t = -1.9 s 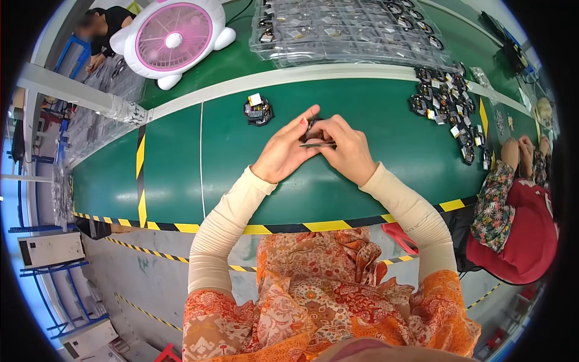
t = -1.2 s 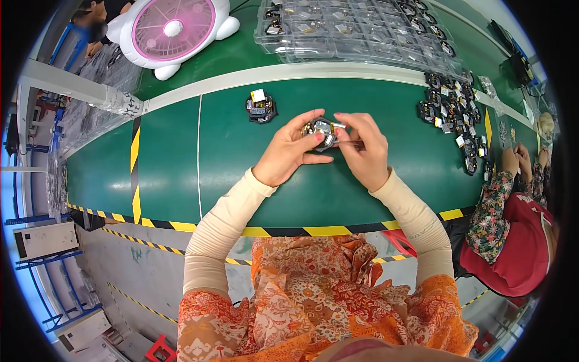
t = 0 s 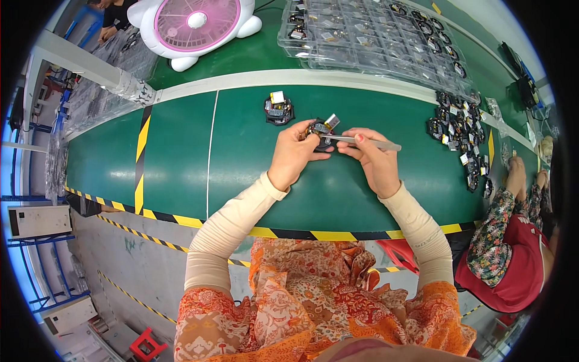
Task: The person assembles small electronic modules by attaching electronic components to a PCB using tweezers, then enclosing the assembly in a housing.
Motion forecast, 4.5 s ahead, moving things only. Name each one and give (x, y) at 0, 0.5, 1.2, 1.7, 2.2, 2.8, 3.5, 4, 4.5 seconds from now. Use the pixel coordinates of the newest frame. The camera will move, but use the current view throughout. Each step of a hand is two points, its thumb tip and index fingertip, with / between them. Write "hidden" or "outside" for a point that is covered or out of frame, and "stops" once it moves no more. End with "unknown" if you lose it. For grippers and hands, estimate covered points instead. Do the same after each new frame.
metal tweezers: (362, 141) (357, 140) (362, 139) (362, 141) (363, 146) (382, 144) (403, 141) (361, 140) hidden
left hand: (318, 133)/(326, 124) (317, 130)/(327, 124) (317, 131)/(327, 127) (318, 132)/(328, 126) (316, 131)/(328, 124) (326, 137)/(336, 127) (323, 136)/(335, 134) stops
right hand: (362, 136)/(350, 131) (358, 138)/(349, 130) (358, 138)/(353, 130) (357, 140)/(351, 132) (357, 146)/(347, 139) (352, 146)/(343, 131) (417, 125)/(398, 108) (360, 137)/(351, 131) unknown

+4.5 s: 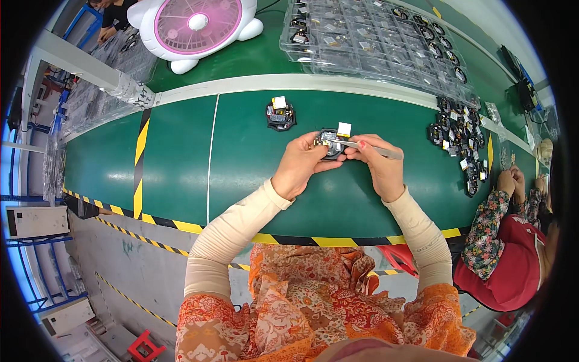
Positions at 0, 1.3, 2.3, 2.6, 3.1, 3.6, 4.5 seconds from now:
metal tweezers: hidden (355, 158) (361, 147) (361, 147) (363, 147) (363, 147) (367, 144)

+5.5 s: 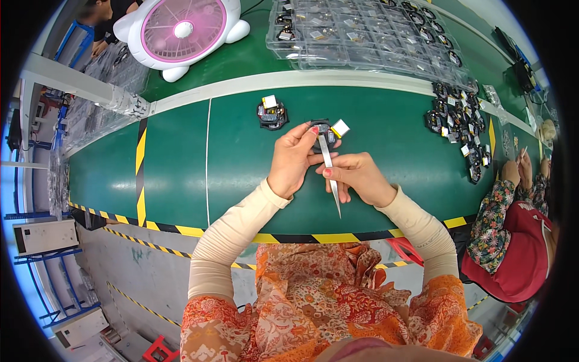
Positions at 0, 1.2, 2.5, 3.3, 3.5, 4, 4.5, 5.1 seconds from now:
metal tweezers: (330, 174) (351, 135) (356, 141) stops
round black electronic module with battery: (324, 135) (335, 151) (329, 152) (329, 156) (328, 155) (328, 156) (327, 157) (332, 167)
left hand: (314, 127)/(327, 125) (329, 148)/(324, 131) (328, 150)/(326, 145) (330, 153)/(323, 141) (327, 153)/(323, 143) (325, 151)/(324, 147) (326, 151)/(323, 135) (332, 160)/(330, 141)
right hand: (327, 172)/(320, 174) (349, 144)/(340, 136) (345, 154)/(339, 140) (348, 158)/(341, 146) (346, 158)/(341, 145) (346, 155)/(340, 145) (347, 157)/(341, 145) (349, 154)/(340, 150)

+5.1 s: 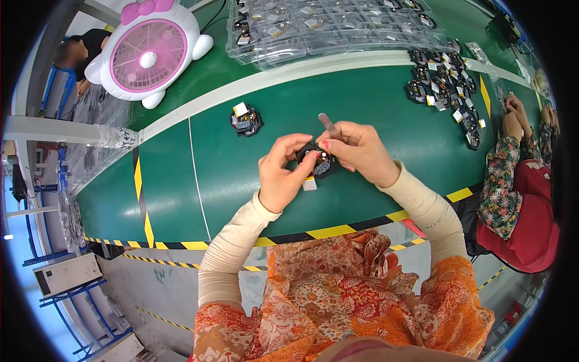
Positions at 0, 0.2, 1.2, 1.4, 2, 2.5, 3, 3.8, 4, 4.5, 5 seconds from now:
round black electronic module with battery: (315, 160) (308, 153) (398, 76) stops
round black electronic module with battery: (245, 120) (245, 120) (305, 137) (300, 136) (310, 133) (318, 146) (299, 129) (308, 142) stops
left hand: (311, 155)/(305, 136) (310, 148)/(303, 131) (313, 151)/(307, 125) (311, 149)/(300, 120) (320, 148)/(290, 102) (308, 138)/(316, 125) (287, 125)/(290, 119) (304, 138)/(295, 132) (302, 138)/(295, 136) (302, 140)/(298, 139) (302, 142)/(297, 143)
right hand: (325, 145)/(317, 143) (323, 145)/(313, 138) (316, 146)/(311, 116) (316, 138)/(310, 116) (320, 136)/(315, 116) (323, 141)/(316, 125) (320, 145)/(317, 133) (323, 137)/(338, 151) (319, 142)/(321, 143) (320, 146)/(315, 130) (321, 143)/(313, 130)

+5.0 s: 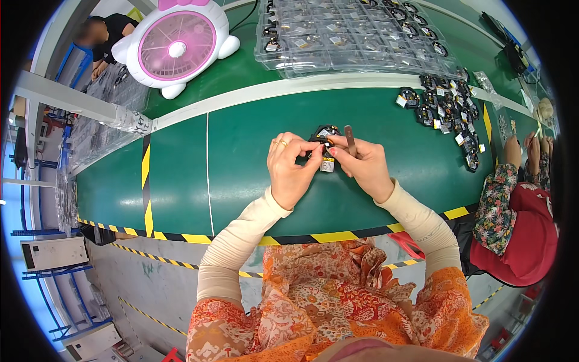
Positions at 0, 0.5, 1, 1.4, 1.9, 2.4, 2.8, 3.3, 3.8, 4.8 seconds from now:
metal tweezers: (351, 143) (354, 144) (355, 149) (349, 156) (349, 143) (349, 151) (348, 147) (348, 150) (355, 137) (348, 141)
round black electronic module with battery: (322, 151) (322, 152) (321, 152) (319, 156) (329, 165) (324, 162) (324, 159) (325, 159) (320, 152) (334, 175)
left hand: (317, 149)/(313, 149) (317, 149)/(313, 150) (319, 147)/(312, 138) (320, 153)/(315, 139) (328, 164)/(326, 142) (323, 159)/(323, 141) (318, 155)/(317, 151) (317, 157)/(320, 154) (313, 147)/(314, 138) (327, 168)/(326, 154)
right hand: (335, 151)/(328, 139) (336, 152)/(330, 139) (338, 154)/(333, 143) (337, 158)/(330, 143) (339, 152)/(333, 151) (338, 154)/(331, 154) (337, 153)/(327, 141) (337, 157)/(328, 145) (342, 141)/(339, 128) (338, 156)/(335, 158)

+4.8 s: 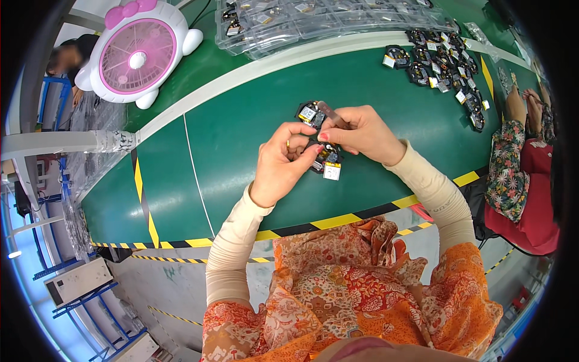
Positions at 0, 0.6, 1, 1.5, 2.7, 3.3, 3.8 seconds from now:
metal tweezers: (333, 117) (329, 124) hidden hidden (341, 118) (363, 111) (334, 117)
round black electronic module with battery: (324, 157) (297, 122) (308, 124) (304, 121) (307, 123) (297, 119) (301, 122)
left hand: (316, 150)/(311, 134) (284, 122)/(282, 108) (307, 130)/(308, 107) (294, 125)/(301, 103) (295, 124)/(304, 106) (286, 120)/(293, 103) (292, 122)/(298, 111)
right hand: (325, 135)/(322, 138) (319, 135)/(314, 107) (328, 124)/(322, 113) (326, 134)/(320, 128) (329, 123)/(331, 114) (378, 88)/(348, 95) (327, 115)/(318, 110)

